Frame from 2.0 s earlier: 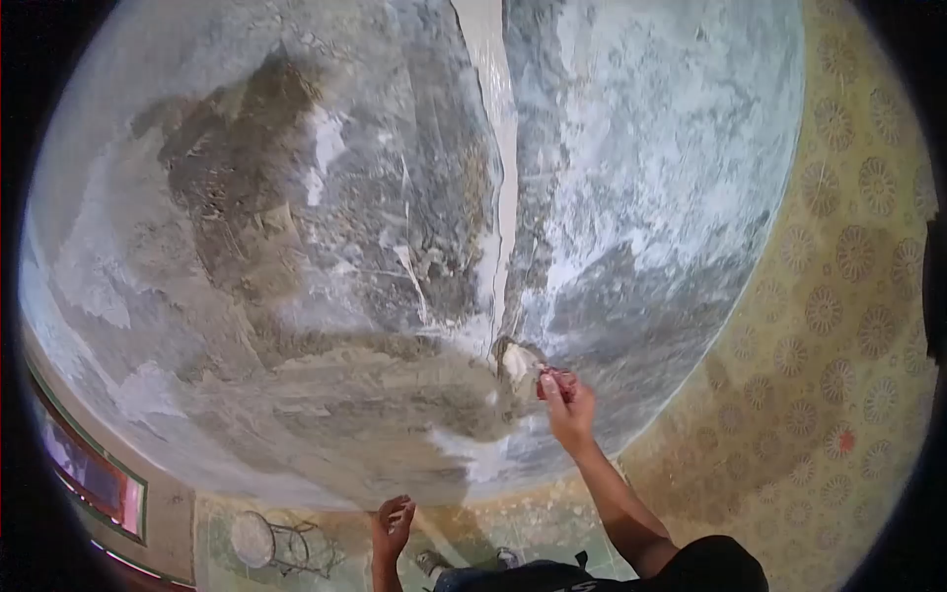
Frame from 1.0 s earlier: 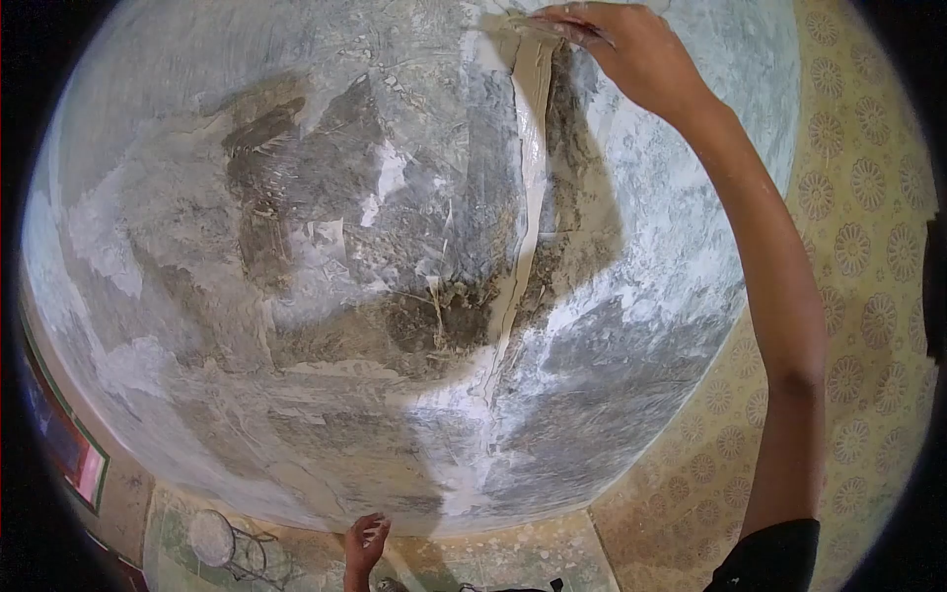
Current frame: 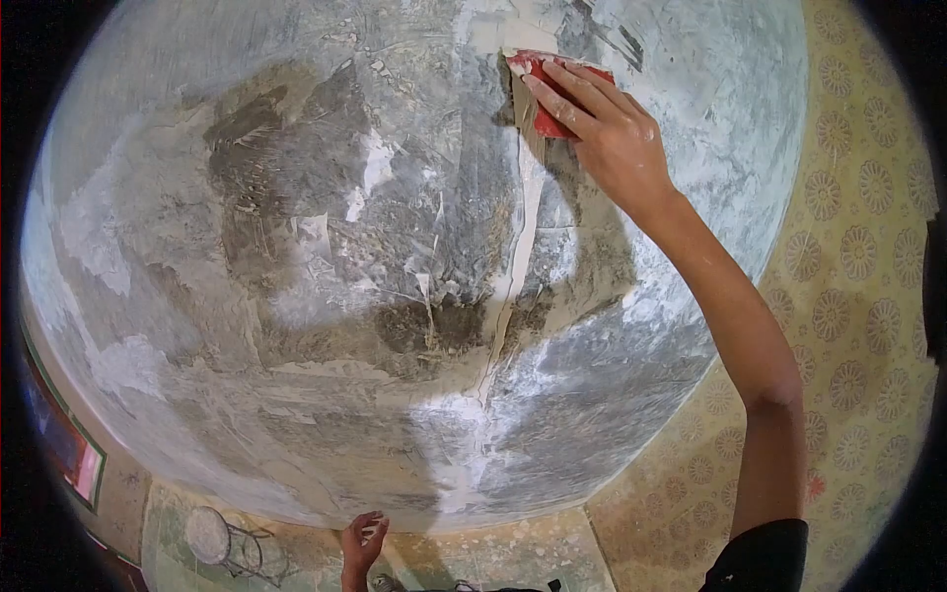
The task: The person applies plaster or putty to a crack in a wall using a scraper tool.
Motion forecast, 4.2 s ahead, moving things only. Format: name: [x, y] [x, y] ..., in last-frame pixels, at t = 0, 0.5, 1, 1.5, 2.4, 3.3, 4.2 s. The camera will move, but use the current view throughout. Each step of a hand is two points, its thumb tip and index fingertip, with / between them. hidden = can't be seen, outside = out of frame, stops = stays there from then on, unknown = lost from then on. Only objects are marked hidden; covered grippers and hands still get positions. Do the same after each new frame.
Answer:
red plastic putty scraper: [559, 92] [557, 132] [554, 166] [554, 201] [547, 280] [521, 381] [502, 484]
left hand: [386, 523]/[379, 516] [388, 519]/[380, 511] [388, 520]/[381, 512] [387, 520]/[381, 513] [385, 521]/[378, 514] [379, 524]/[373, 516] [471, 525]/[476, 524]
right hand: [567, 121]/[530, 81] [563, 164]/[528, 126] [560, 198]/[527, 161] [564, 233]/[529, 199] [546, 315]/[523, 287] [521, 400]/[499, 386] [512, 480]/[512, 468]

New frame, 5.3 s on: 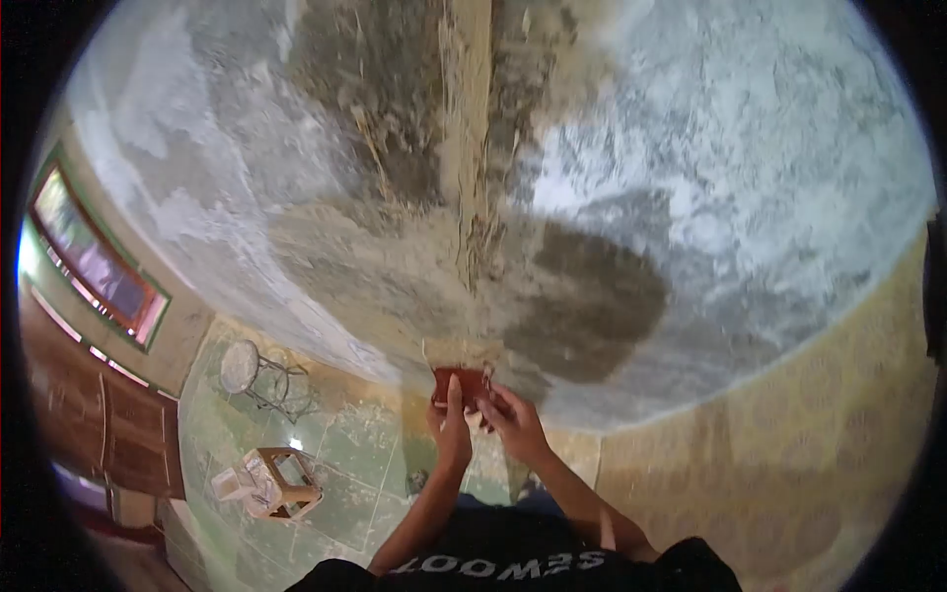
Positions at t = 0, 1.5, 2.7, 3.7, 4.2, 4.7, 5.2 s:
red plastic putty scraper: [462, 385] hidden [480, 7] [487, 246] [486, 285] [484, 335] [449, 371]
right hand: [482, 406]/[483, 384] [562, 393]/[565, 366] [550, 402]/[553, 374] [549, 410]/[552, 382] [551, 411]/[554, 382] [552, 406]/[557, 377] [536, 397]/[531, 388]

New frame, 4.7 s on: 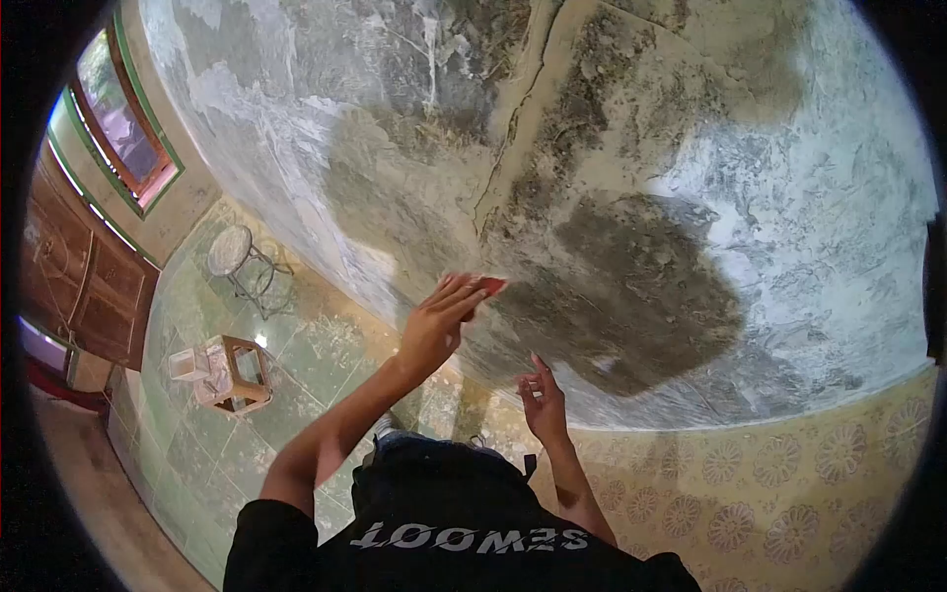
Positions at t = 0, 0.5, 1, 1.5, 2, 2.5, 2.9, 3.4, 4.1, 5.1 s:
red plastic putty scraper: [479, 289] [432, 312] [467, 299] [448, 279] [466, 279] [470, 270] [473, 263] [469, 248] [462, 284] [486, 216]
left hand: [461, 316]/[483, 287] [413, 299]/[425, 293] [447, 295]/[462, 289] [445, 286]/[467, 284] [355, 294]/[376, 318] [306, 283]/[326, 302] [308, 286]/[326, 304] [305, 282]/[321, 299] [303, 279]/[319, 292] [301, 278]/[317, 291]
right hand: [520, 382]/[535, 355] [508, 368]/[506, 356] [475, 330]/[489, 316] [475, 293]/[460, 268] [486, 296]/[476, 279] [480, 284]/[484, 276] [482, 274]/[492, 271] [480, 255]/[492, 251] [462, 293]/[472, 292] [501, 232]/[505, 217]

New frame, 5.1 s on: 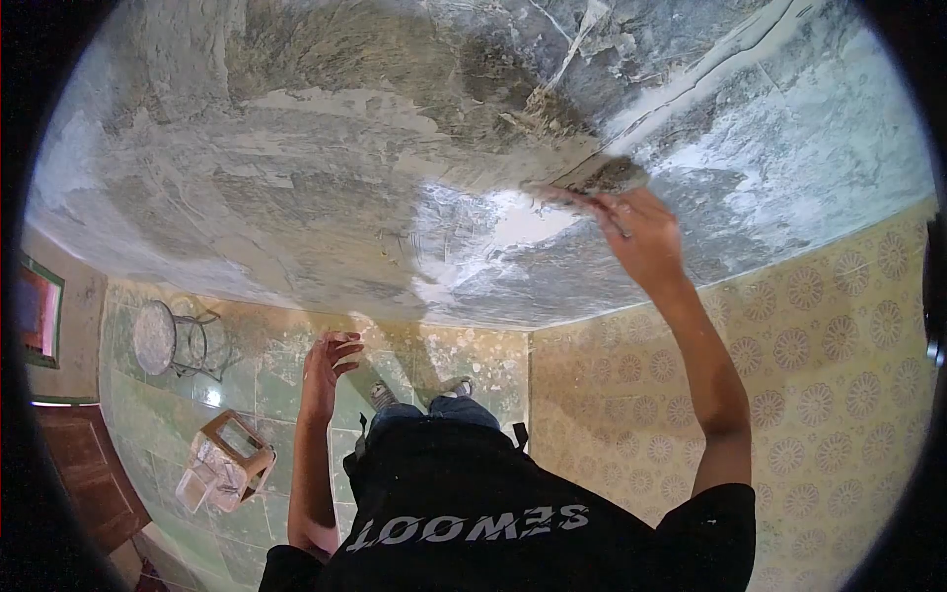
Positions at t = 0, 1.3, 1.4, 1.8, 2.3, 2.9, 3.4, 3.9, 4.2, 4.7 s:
red plastic putty scraper: [577, 198] [533, 228] [547, 216] [552, 240] [585, 194] [568, 209] [535, 245] [629, 186] [524, 237] [581, 241]
left hand: [322, 336]/[346, 340] [340, 320]/[367, 325] [336, 323]/[363, 328] [331, 335]/[355, 338] [330, 332]/[355, 333] [333, 323]/[356, 326] [338, 320]/[363, 323] [331, 328]/[356, 329] [333, 326]/[356, 328] [318, 333]/[343, 333]
right hand: [602, 213]/[601, 198] [554, 240]/[561, 234] [571, 223]/[577, 217] [575, 253]/[581, 255] [606, 207]/[611, 200] [593, 215]/[594, 213] [552, 257]/[554, 252] [653, 205]/[655, 202] [542, 248]/[548, 250] [599, 250]/[600, 245]

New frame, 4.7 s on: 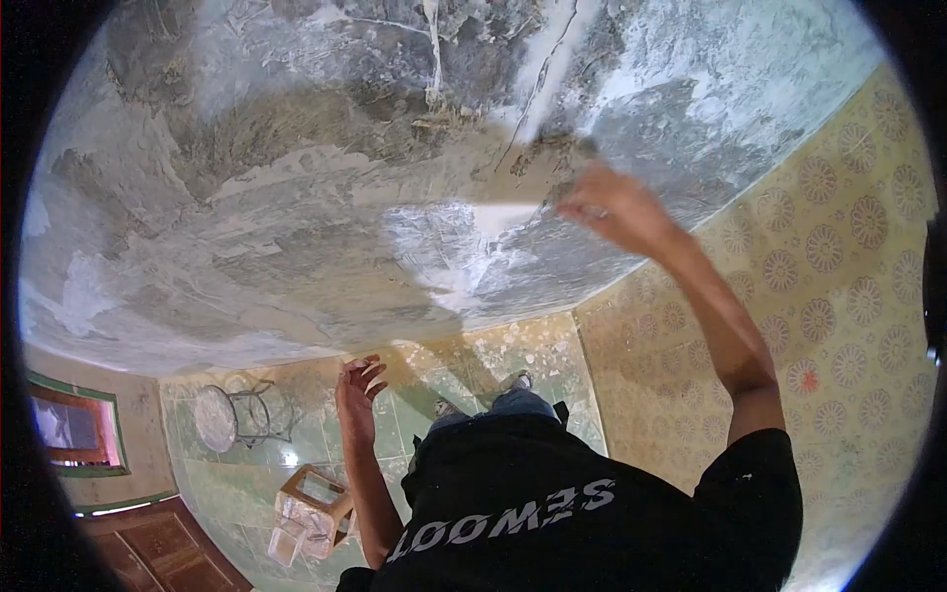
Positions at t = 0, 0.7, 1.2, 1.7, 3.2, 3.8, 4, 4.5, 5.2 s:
red plastic putty scraper: [547, 209] [545, 208] [583, 131] [547, 152] [567, 123] [567, 130] [662, 63] [630, 111] [538, 229]
left hand: [342, 369]/[366, 363] [346, 359]/[368, 354] [341, 365]/[364, 359] [348, 348]/[372, 343] [353, 364]/[374, 357] [373, 354]/[393, 349] [380, 361]/[400, 353] [412, 374]/[429, 365] [403, 365]/[422, 354]
right hand: [568, 212]/[569, 206] [569, 210]/[570, 203] [609, 142]/[622, 138] [573, 152]/[580, 145] [591, 128]/[595, 111] [591, 139]/[596, 131] [681, 89]/[680, 84] [644, 124]/[652, 121] [567, 215]/[559, 213]

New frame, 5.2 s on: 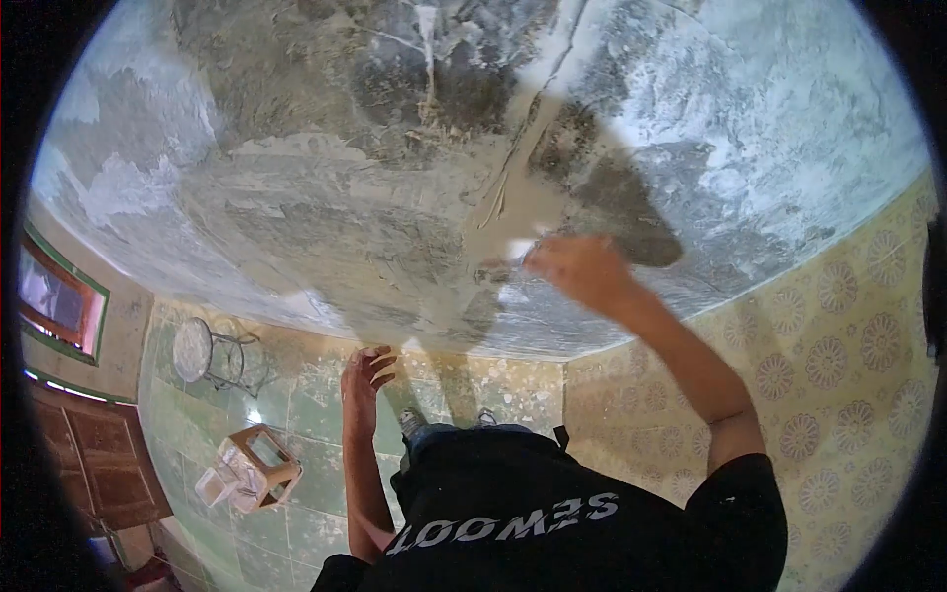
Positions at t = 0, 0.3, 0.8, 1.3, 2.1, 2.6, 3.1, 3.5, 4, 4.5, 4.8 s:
red plastic putty scraper: [511, 265] [525, 198] [516, 242] [680, 91] [516, 319] [539, 300] [518, 194] [537, 230] [572, 84] [527, 198] [582, 184]
left hand: [355, 355]/[378, 352] [343, 348]/[366, 349] [352, 330]/[376, 331] [352, 346]/[372, 345] [517, 328]/[493, 323] [504, 308]/[512, 297] [488, 187]/[496, 180] [503, 245]/[520, 226] [505, 119]/[566, 87] [489, 199]/[505, 192] [571, 180]/[589, 171]
right hand: [543, 259]/[537, 255] [548, 205]/[561, 197] [525, 252]/[541, 242] [670, 121]/[678, 118] [537, 325]/[530, 313] [565, 316]/[568, 292] [595, 342]/[593, 328] stops

